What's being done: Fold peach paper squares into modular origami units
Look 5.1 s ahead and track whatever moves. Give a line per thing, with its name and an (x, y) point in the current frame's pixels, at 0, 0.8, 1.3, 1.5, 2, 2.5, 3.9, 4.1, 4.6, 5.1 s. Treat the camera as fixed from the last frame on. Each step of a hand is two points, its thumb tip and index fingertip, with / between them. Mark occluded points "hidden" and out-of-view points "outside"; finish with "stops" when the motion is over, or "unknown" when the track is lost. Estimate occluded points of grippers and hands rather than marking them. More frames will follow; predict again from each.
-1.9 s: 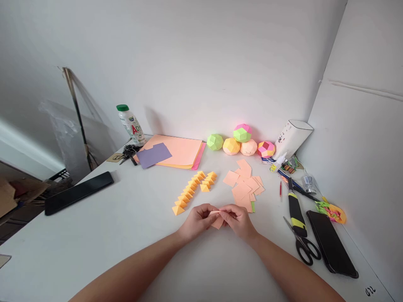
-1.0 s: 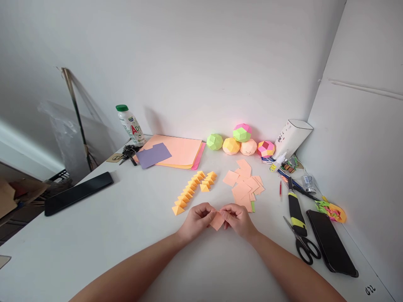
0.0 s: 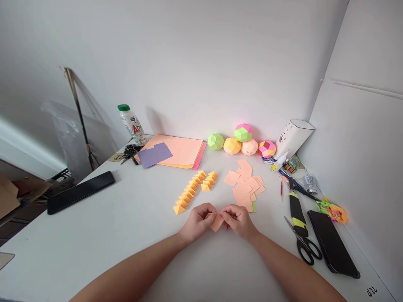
small peach origami paper square: (217, 221) (218, 218) (218, 215) (218, 213) (220, 214) (220, 218) (217, 219) stops
left hand: (217, 214)/(214, 218) (216, 212)/(210, 217) (214, 205)/(216, 212) (215, 206)/(216, 208) (218, 211)/(218, 202) (218, 214)/(221, 208) (218, 212)/(221, 204) (217, 213)/(220, 204) (217, 211)/(219, 204) (217, 212)/(220, 208)
right hand: (222, 213)/(222, 219) (225, 213)/(227, 216) (225, 208)/(224, 211) (225, 208)/(223, 204) (224, 208)/(226, 216) (224, 209)/(230, 220) (223, 211)/(224, 213) (223, 212)/(224, 213) (222, 212)/(223, 213) (220, 216)/(221, 214)

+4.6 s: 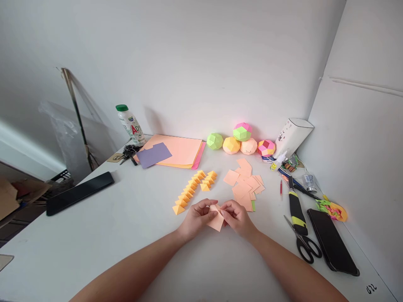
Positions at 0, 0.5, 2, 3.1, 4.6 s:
left hand: (217, 211)/(218, 203) (217, 211)/(219, 207) (219, 214)/(221, 212) (219, 212)/(220, 208) (218, 209)/(220, 213)

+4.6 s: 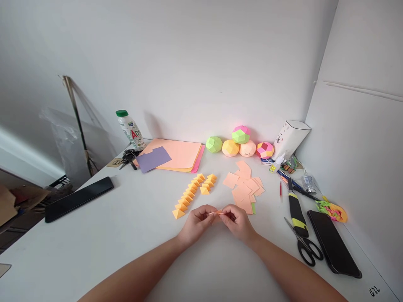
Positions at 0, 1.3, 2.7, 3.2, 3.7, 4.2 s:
small peach origami paper square: (217, 214) (219, 221) stops
left hand: (218, 213)/(220, 216) (217, 216)/(221, 217) (218, 215)/(225, 216) (219, 215)/(225, 217) (221, 215)/(226, 218) (221, 213)/(211, 224)

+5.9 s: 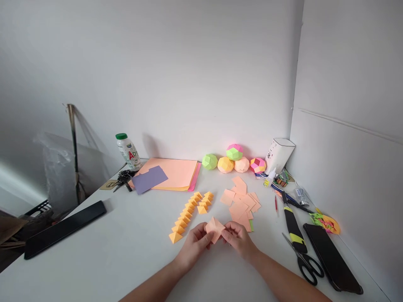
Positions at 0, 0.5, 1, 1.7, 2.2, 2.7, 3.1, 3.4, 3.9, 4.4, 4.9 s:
left hand: (216, 227)/(211, 236) (214, 227)/(209, 222) (215, 231)/(217, 226) (216, 233)/(217, 227) (217, 232)/(216, 234) (217, 233)/(223, 234) (217, 234)/(224, 234) (218, 235)/(224, 238) (217, 233)/(219, 240) (219, 231)/(214, 241) (218, 229)/(213, 241)
right hand: (222, 230)/(224, 236) (222, 229)/(221, 231) (222, 232)/(220, 231) (221, 233)/(217, 232) (221, 234)/(215, 234) (219, 233)/(217, 229) (220, 231)/(219, 236) (220, 232)/(220, 238) (219, 233)/(222, 239) (220, 231)/(221, 232) (224, 225)/(224, 231)

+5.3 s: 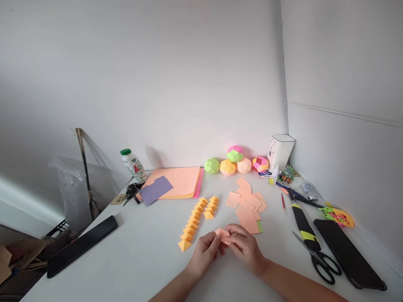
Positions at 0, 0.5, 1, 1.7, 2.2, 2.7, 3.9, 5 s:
small peach origami paper square: (222, 235) (222, 237) (219, 237) (221, 237) (221, 241) (220, 240) (225, 244) (225, 239)
left hand: (222, 234)/(224, 249) (221, 233)/(221, 247) (217, 230)/(217, 248) (219, 232)/(219, 251) (221, 234)/(221, 247) (223, 234)/(221, 248) (226, 247)/(231, 250) (226, 240)/(223, 249)
right hand: (231, 240)/(225, 245) (231, 245)/(224, 242) (227, 246)/(223, 243) (228, 244)/(223, 246) (230, 245)/(220, 248) (227, 246)/(220, 252) (225, 240)/(230, 244) (232, 247)/(237, 248)

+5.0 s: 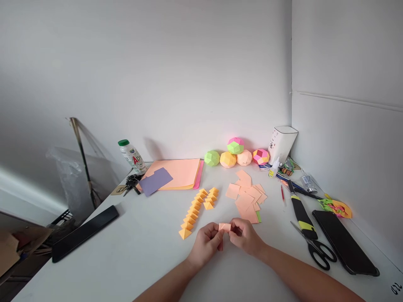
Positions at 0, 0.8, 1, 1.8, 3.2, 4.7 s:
left hand: (225, 228)/(223, 237) (225, 229)/(223, 234) (226, 230)/(225, 236) (227, 230)/(227, 236) (226, 228)/(228, 226) (226, 233)/(231, 236)
right hand: (231, 235)/(237, 236) (288, 216)/(292, 211) unknown

